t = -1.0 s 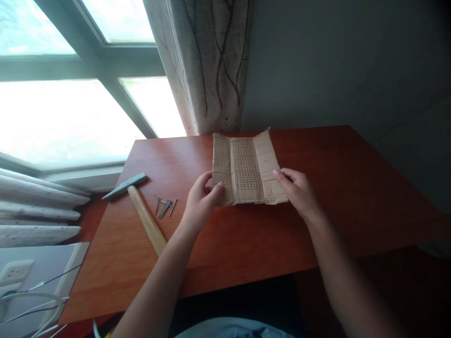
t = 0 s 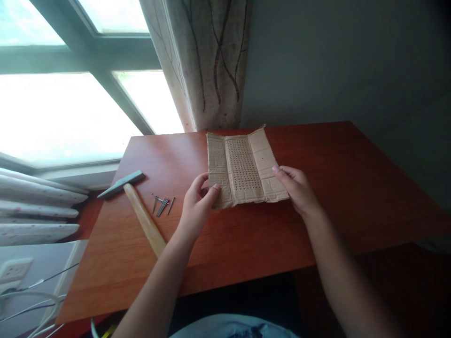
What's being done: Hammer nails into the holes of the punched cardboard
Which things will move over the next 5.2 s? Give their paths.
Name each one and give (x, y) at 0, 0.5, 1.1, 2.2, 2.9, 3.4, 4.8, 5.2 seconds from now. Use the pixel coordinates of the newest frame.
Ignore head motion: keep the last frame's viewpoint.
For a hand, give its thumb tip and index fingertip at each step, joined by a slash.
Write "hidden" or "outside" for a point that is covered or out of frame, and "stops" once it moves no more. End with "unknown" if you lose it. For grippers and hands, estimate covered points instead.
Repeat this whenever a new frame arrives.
wooden-handled hammer: (140, 210) (140, 210) (140, 210) (140, 210) (140, 210) (140, 210) (260, 211) (431, 194)
left hand: (223, 184)/(219, 177) (241, 206)/(245, 196) (237, 202)/(248, 195) (237, 194)/(247, 189) (238, 200)/(245, 193) (157, 198)/(145, 200) (271, 230)/(278, 210) (246, 231)/(254, 224)
right hand: (273, 167)/(278, 182) (262, 200)/(256, 193) (262, 197)/(251, 193) (262, 190)/(254, 184) (262, 195)/(253, 189) (284, 220)/(272, 211) (268, 273)/(265, 281) (345, 193)/(344, 221)

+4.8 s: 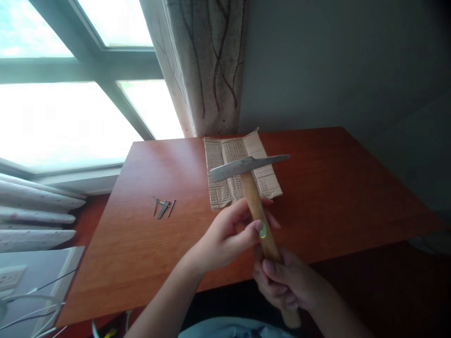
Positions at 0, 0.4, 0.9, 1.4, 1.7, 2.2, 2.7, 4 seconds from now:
wooden-handled hammer: (257, 211) (403, 191) (360, 160) (353, 166) (352, 167) (353, 167) (357, 167) (357, 167)
bunch of steel nails: (164, 208) (164, 208) (164, 208) (164, 208) (164, 208) (167, 208) (167, 207) (171, 202)
left hand: (267, 226)/(274, 209) (244, 230)/(252, 223) (161, 210)/(161, 206) (153, 202)/(149, 205) (157, 197)/(152, 200) (164, 197)/(161, 197) (168, 211)/(157, 205) (174, 202)/(171, 198)
right hand: (265, 268)/(262, 277) (334, 193)/(335, 220) (308, 167)/(309, 191) (305, 171)/(305, 195) stops

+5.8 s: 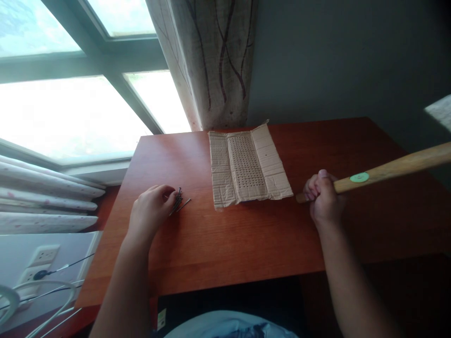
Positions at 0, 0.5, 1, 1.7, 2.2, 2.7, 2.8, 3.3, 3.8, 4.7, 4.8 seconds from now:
left hand: (177, 192)/(175, 196) (181, 186)/(179, 191) (171, 191)/(170, 193) (168, 190)/(168, 190) (167, 189)/(167, 189) (175, 191)/(177, 190) (175, 191)/(178, 190) (178, 190)/(181, 189) (175, 196)/(179, 195) stops

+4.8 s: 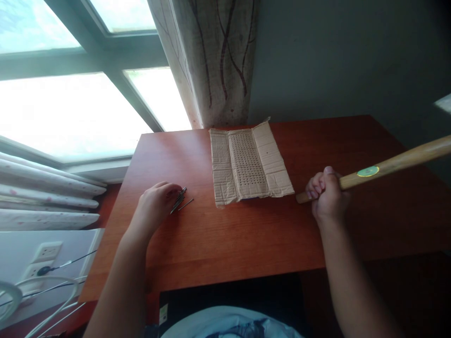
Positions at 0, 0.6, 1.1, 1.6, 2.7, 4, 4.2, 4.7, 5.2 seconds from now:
wooden-handled hammer: (397, 162) (397, 162) (397, 163) (398, 161) (397, 161) (391, 162) (391, 162) (384, 169) (361, 134)
bunch of steel nails: (179, 200) (179, 200) (179, 201) (178, 201) (178, 201) (183, 188) stops
left hand: (177, 194)/(181, 193) (175, 197)/(179, 197) (174, 200)/(178, 199) (185, 199)/(181, 196) (179, 205)/(177, 198) (186, 188)/(185, 188) (185, 187)/(185, 187) (182, 185)/(181, 184) (177, 187)/(175, 187)
right hand: (327, 167)/(326, 190) (329, 166)/(325, 190) (328, 166)/(326, 190) (329, 166)/(326, 190) (329, 166)/(326, 190) (324, 167)/(323, 191) (324, 167)/(323, 191) (324, 168)/(318, 192) (312, 148)/(309, 172)

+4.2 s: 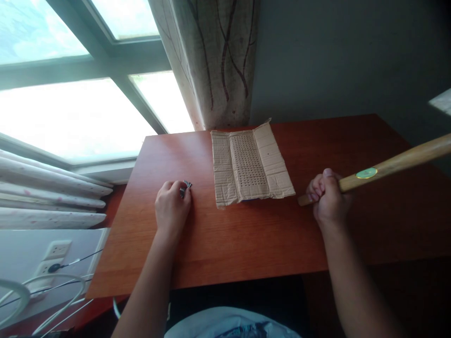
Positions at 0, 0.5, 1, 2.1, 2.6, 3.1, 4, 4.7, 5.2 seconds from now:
wooden-handled hammer: (395, 163) (388, 170) (364, 134) (365, 144) (363, 145) (363, 142) stops
single steel nail: hidden hidden hidden hidden hidden (240, 173) (264, 177) (265, 177) (268, 179)
left hand: (187, 188)/(187, 188) (185, 186)/(183, 185) (179, 188)/(178, 188) (188, 188)/(186, 191) (192, 195)/(191, 199) (245, 181)/(245, 177) (262, 179)/(263, 178) stops
right hand: (326, 169)/(325, 192) (325, 169)/(320, 194) (314, 149)/(311, 173) (312, 154)/(312, 179) (312, 154)/(312, 178) stops

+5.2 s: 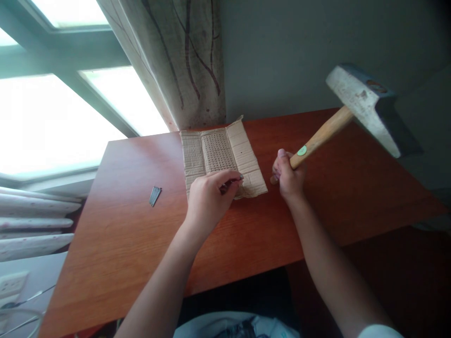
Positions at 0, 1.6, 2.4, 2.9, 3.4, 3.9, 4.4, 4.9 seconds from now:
wooden-handled hammer: (323, 134) (302, 118) (297, 171) (294, 174) (289, 180) (289, 188) (284, 188) (357, 165)
left hand: (237, 182)/(240, 181) (237, 183)/(240, 182) (236, 182)/(241, 181) (237, 183)/(242, 183) (234, 188)/(240, 181) (229, 190)/(230, 183) stops
right hand: (281, 149)/(282, 172) (281, 155)/(286, 167) (321, 205)/(334, 211) (315, 208)/(334, 221) (313, 213)/(332, 224) (311, 220)/(325, 230) (303, 217)/(318, 228) (310, 193)/(319, 209)

